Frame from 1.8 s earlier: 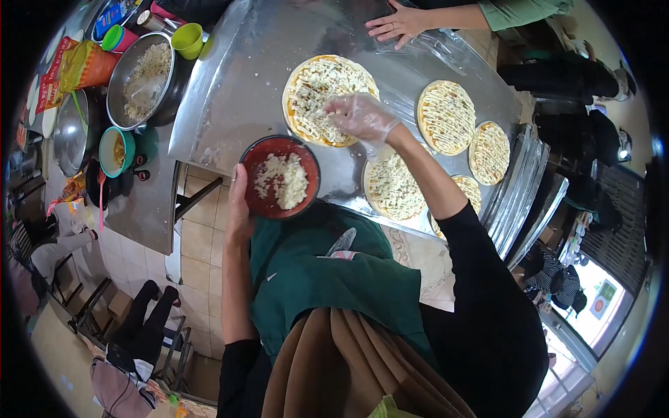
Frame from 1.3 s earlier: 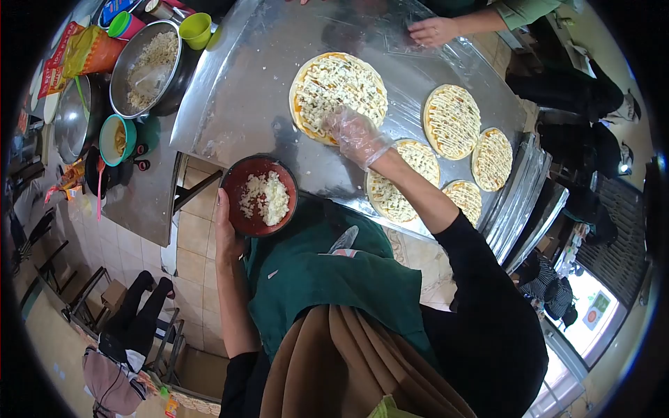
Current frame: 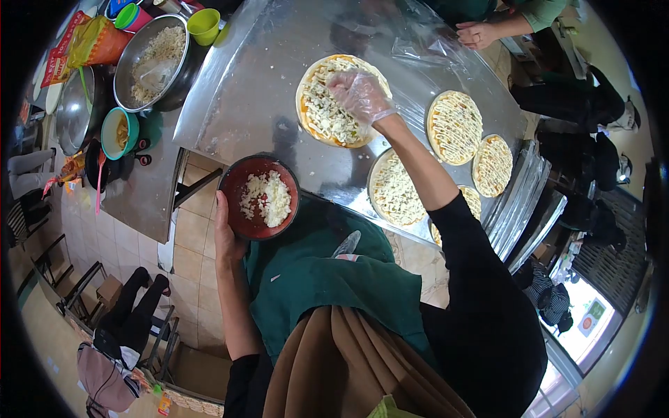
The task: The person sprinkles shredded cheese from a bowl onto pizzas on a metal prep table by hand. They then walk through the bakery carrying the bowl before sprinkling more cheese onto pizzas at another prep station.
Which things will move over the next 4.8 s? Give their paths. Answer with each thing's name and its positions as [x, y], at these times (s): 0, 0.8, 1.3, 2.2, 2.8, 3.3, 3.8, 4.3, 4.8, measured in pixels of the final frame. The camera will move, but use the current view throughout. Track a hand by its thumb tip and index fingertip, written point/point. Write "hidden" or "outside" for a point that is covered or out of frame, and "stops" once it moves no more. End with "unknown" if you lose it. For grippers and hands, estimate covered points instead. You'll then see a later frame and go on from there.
red and black cheese bowl: [258, 198] [232, 178] [195, 168] [262, 142] [273, 137] [247, 139] [239, 141] [236, 141] [232, 140]
left hand: [217, 192]/[238, 180] [191, 163]/[218, 158] [159, 146]/[188, 144] [235, 106]/[250, 100] [240, 102]/[263, 107] [210, 112]/[237, 116] [201, 117]/[228, 121] unknown
right hand: [334, 90]/[328, 89] [336, 109]/[333, 105] [356, 104]/[351, 96] [239, 162]/[235, 146] [338, 115]/[336, 106] [371, 109]/[372, 110] [386, 90]/[386, 85] [362, 116]/[359, 114] [370, 79]/[363, 74]

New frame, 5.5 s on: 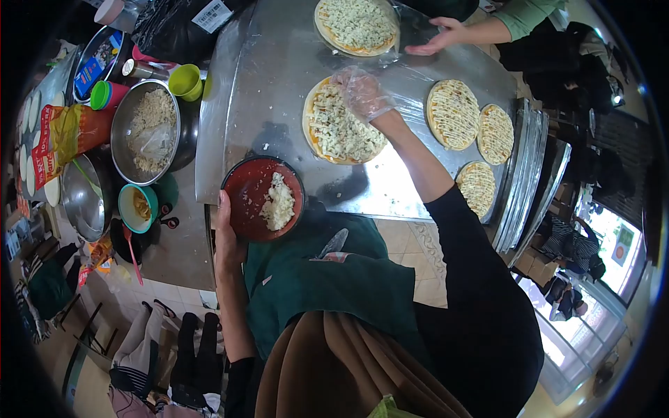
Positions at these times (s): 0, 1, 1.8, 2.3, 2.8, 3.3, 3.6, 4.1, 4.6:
red and black cheese bowl: [262, 199] [298, 186] [308, 186] [315, 178] [322, 183] [328, 186] [326, 181] [328, 182] [334, 182]
left hand: [220, 191]/[246, 180] [251, 172]/[266, 154] [261, 168]/[276, 150] [264, 165]/[281, 150] [274, 166]/[292, 154] [278, 169]/[297, 153] [270, 164]/[292, 148] [276, 166]/[295, 149] [282, 163]/[302, 150]
right hand: [342, 84]/[335, 81] [301, 176]/[298, 167] [312, 196]/[308, 179] [321, 171]/[318, 165] [341, 186]/[341, 176] [329, 202]/[324, 194] [337, 181]/[322, 161] [332, 183]/[334, 162] [353, 181]/[340, 174]

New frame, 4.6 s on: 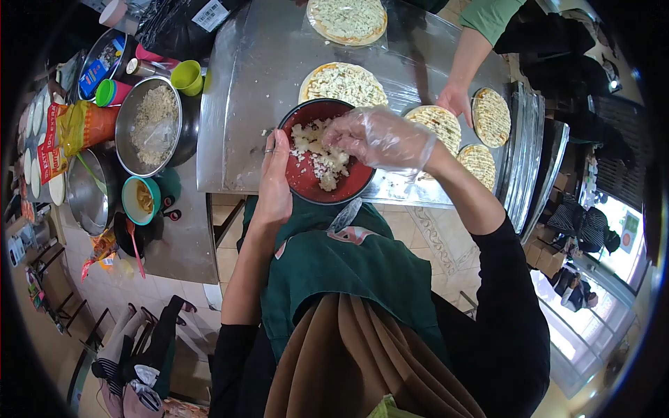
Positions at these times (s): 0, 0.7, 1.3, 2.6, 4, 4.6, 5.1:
red and black cheese bowl: [326, 152] [333, 154] [331, 173] [272, 173] [326, 202] [429, 188] [446, 193]
left hand: [275, 132]/[295, 124] [288, 138]/[302, 128] [297, 152]/[306, 146] [230, 172]/[252, 160] [283, 191]/[309, 178] [401, 179]/[406, 162] [427, 186]/[420, 170]
right hand: [344, 147]/[331, 142] [336, 177]/[351, 164] [318, 197]/[318, 186] [323, 91]/[317, 88] [443, 153]/[442, 148] [490, 177]/[482, 168] [441, 189]/[439, 178]

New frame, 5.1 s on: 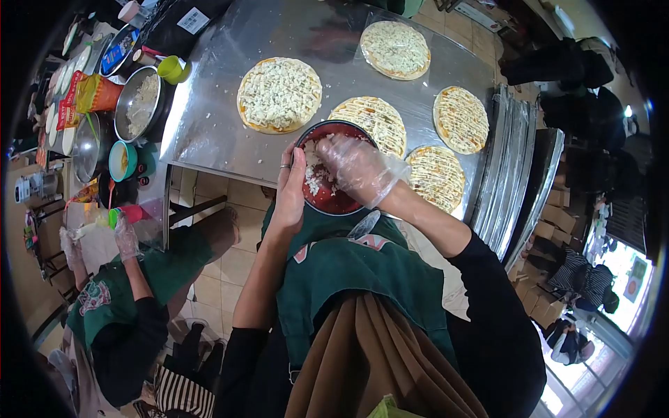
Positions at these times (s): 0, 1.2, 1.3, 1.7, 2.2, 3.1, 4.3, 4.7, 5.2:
red and black cheese bowl: [336, 167] [344, 175] [347, 175] [348, 178] [344, 180] [287, 192] [290, 192] [246, 263] [232, 378]
left hand: [294, 150]/[306, 140] [301, 158]/[316, 153] [305, 157]/[316, 151] [309, 158]/[319, 154] [313, 157]/[317, 154] [247, 189]/[268, 178] [250, 193]/[266, 185] [217, 275]/[228, 259] [229, 392]/[226, 378]
right hand: [328, 161]/[325, 149] [345, 183]/[330, 176] [341, 187]/[327, 180] [343, 192]/[338, 181] [339, 188]/[326, 181] [352, 122]/[350, 122] [385, 141]/[390, 140] [330, 148]/[336, 153] [218, 345]/[219, 340]

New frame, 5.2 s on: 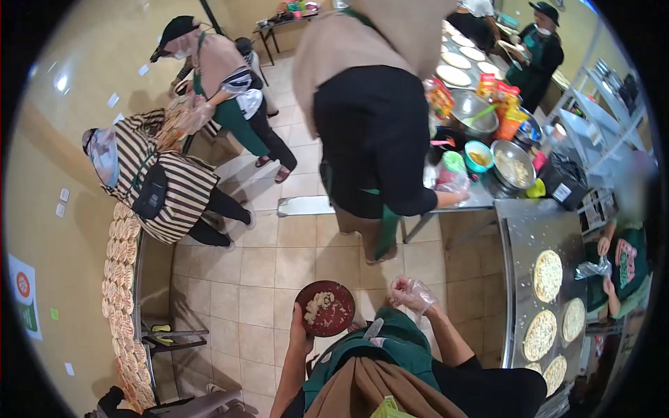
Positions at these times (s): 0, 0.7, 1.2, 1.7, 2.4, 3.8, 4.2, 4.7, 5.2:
red and black cheese bowl: [325, 308] [237, 194] [284, 91] [314, 56] [336, 33] [348, 16] [350, 10] [354, 6] [366, 4]
left hand: [295, 304]/[312, 297] [216, 188]/[231, 188] [267, 69]/[280, 72] [299, 35]/[309, 37] [324, 13]/[330, 15] [341, 2]/[346, 5] outside/[349, 2] outside outside
right hand: [390, 292]/[392, 291] [275, 161]/[273, 165] [318, 130]/[317, 132] [348, 62]/[349, 66] [365, 43]/[363, 45] [356, 9]/[356, 11] [358, 6]/[358, 8] [364, 1]/[363, 3] [381, 1]/[381, 2]

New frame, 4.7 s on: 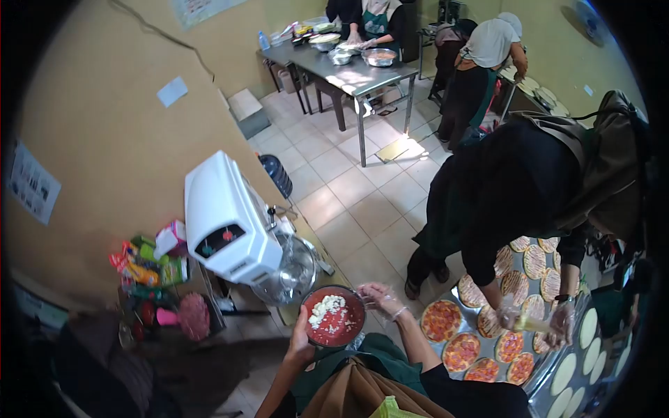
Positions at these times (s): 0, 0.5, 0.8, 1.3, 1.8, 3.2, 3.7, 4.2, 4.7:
red and black cheese bowl: [332, 317] [338, 232] [330, 174] [294, 130] [287, 73] [304, 43] [304, 43] [304, 43] hidden
red and black bowl full of cheese: hidden hidden hidden [319, 36] [319, 36] [319, 36] [319, 35] [298, 36] [315, 79]
left hand: [302, 307]/[323, 303] [309, 204]/[327, 204] [307, 151]/[321, 151] [276, 120]/[286, 121] [276, 54]/[283, 56] [269, 49]/[271, 53] [274, 49]/[274, 54] [289, 62]/[290, 66] [315, 64]/[317, 70]
right hand: [365, 289]/[358, 291] [382, 190]/[378, 192] [371, 130]/[368, 135] [335, 94]/[334, 97] [333, 83]/[331, 85] [314, 40]/[320, 43] [318, 34]/[322, 38] [299, 35]/[305, 38] [304, 80]/[309, 86]

